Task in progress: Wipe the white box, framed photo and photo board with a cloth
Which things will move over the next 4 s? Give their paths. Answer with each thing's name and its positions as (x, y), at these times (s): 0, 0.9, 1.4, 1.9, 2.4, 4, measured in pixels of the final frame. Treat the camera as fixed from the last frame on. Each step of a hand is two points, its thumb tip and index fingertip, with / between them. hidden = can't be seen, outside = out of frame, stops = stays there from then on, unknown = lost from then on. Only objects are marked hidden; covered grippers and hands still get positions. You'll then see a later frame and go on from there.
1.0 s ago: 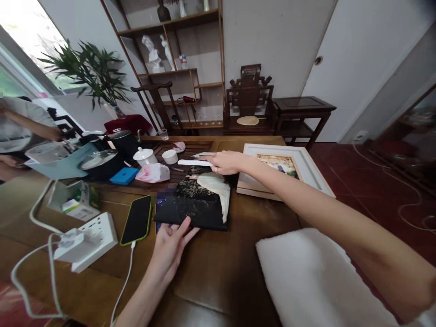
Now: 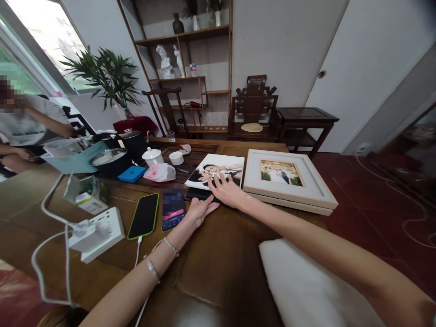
wooden framed wedding photo with golden arch: (282, 173) (282, 173) (282, 173) (284, 172) (287, 172) (227, 192)
left hand: (207, 191)/(208, 191) (208, 195)/(217, 197) (211, 191)/(215, 193) (211, 191)/(218, 197) (250, 183)/(243, 193) (193, 233)/(184, 209)
right hand: (215, 188)/(209, 179) (221, 194)/(211, 183) (313, 173)/(312, 164) (313, 186)/(312, 185) (313, 185)/(315, 189) (362, 269)/(367, 273)

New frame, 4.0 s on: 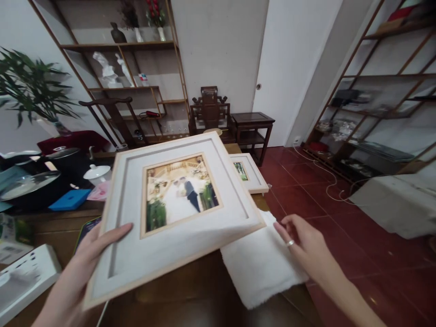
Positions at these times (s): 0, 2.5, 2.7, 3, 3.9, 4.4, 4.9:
white cloth: (262, 262) (268, 247) (271, 243) (299, 260) (258, 217) (257, 206) (250, 204)
wooden framed wedding photo with golden arch: (179, 193) hidden hidden (186, 266) (218, 250) stops
right hand: (277, 224)/(282, 226) (269, 292)/(260, 297) (276, 275)/(263, 275) (314, 239)/(307, 224) (257, 242)/(242, 242) (267, 230)/(254, 233) (247, 229)/(233, 226)

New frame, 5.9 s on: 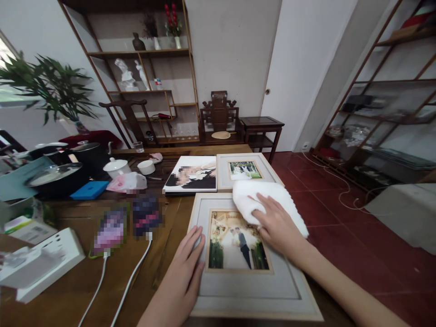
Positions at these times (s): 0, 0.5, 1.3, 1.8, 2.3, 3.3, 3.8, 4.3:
white cloth: (267, 205) (278, 270) (281, 270) (265, 201) (272, 259) (275, 227) (277, 249) (268, 207)
right hand: (265, 225)/(249, 217) (263, 305)/(253, 307) (267, 296)/(257, 304) (257, 220)/(243, 212) (262, 282)/(250, 278) (272, 252)/(251, 238) (268, 283)/(248, 279) (265, 231)/(245, 221)

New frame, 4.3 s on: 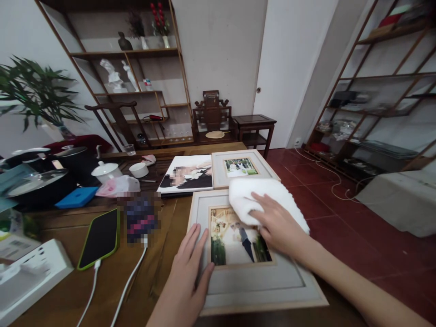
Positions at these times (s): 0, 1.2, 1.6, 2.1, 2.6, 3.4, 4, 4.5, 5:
white cloth: (266, 202) (261, 215) (269, 252) (258, 216) (270, 209) (275, 245) (260, 196) (266, 257) (260, 213)
left hand: (206, 261)/(210, 231) (201, 258)/(212, 234) (198, 260)/(209, 235) (204, 255)/(207, 231) (205, 258)/(210, 232) (204, 244)/(210, 226) stops
right hand: (265, 227)/(244, 218) (258, 245)/(239, 237) (266, 293)/(245, 282) (252, 242)/(236, 234) (263, 233)/(245, 223) (272, 285)/(252, 275) (256, 217)/(241, 213) (260, 301)/(239, 285) (252, 236)/(238, 230)

